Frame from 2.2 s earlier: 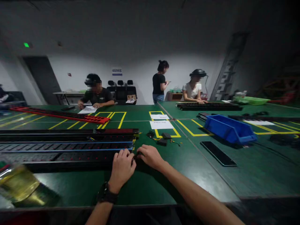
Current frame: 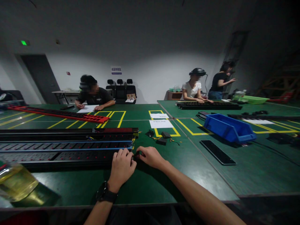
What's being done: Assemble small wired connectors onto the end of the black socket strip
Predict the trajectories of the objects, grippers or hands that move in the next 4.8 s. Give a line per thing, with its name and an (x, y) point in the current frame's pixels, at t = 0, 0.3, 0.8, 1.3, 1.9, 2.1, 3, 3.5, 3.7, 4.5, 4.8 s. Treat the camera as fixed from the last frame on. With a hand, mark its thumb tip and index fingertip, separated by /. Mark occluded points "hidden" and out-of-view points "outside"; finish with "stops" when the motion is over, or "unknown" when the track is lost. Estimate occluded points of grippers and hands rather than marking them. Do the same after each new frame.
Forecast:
left hand: (131, 159)/(132, 158) (131, 158)/(132, 157) (131, 160)/(132, 157) (131, 161)/(132, 158) (131, 160)/(132, 158) (131, 160)/(132, 158) (131, 160)/(132, 158) (131, 160)/(132, 158) (131, 160)/(132, 158) (130, 161)/(131, 160) (131, 174)/(131, 181)
right hand: (139, 156)/(136, 152) (139, 156)/(136, 152) (139, 156)/(136, 153) (139, 156)/(136, 153) (139, 156)/(136, 153) (139, 156)/(136, 153) (139, 156)/(136, 153) (139, 156)/(136, 153) (139, 156)/(136, 153) (153, 144)/(152, 144) (152, 152)/(151, 152)

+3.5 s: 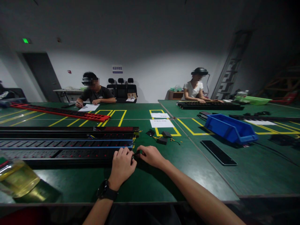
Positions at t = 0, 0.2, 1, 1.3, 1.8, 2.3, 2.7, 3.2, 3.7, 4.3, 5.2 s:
left hand: (131, 159)/(133, 157) (132, 158)/(133, 156) (130, 160)/(131, 158) (132, 172)/(132, 180) (133, 174)/(132, 182) stops
right hand: (140, 155)/(137, 152) (139, 155)/(137, 152) (154, 143)/(153, 144) (153, 151)/(152, 151) (151, 145)/(152, 146) (150, 150)/(153, 154) stops

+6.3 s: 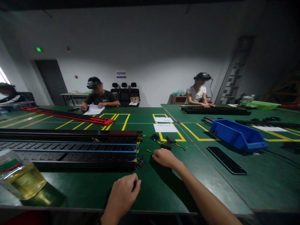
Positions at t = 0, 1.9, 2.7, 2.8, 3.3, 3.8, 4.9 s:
right hand: (154, 155)/(157, 160) (169, 134)/(169, 137) (172, 135)/(170, 137) (171, 136)/(169, 137) (166, 142)/(165, 144) (165, 145)/(163, 146) (179, 144)/(176, 142)

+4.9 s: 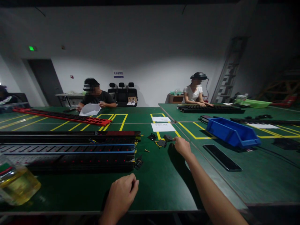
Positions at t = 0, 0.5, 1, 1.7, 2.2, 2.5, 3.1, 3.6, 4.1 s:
left hand: (135, 180)/(134, 188) (135, 180)/(134, 187) (135, 181)/(134, 188) (135, 181)/(135, 188) (135, 181)/(134, 187) (135, 180)/(135, 188) (135, 181)/(135, 188) (136, 178)/(136, 185) (141, 153)/(142, 149)
right hand: (177, 143)/(174, 141) (177, 144)/(173, 145) (176, 141)/(175, 140) (176, 140)/(173, 138) (175, 140)/(173, 139) (175, 140)/(173, 139) (174, 140)/(171, 139) (165, 138)/(164, 137) (143, 151)/(142, 149)

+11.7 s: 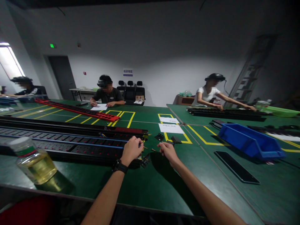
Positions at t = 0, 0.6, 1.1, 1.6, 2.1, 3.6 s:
black module with yellow wires: (171, 144) (171, 144) (171, 144) (173, 143) hidden (146, 150)

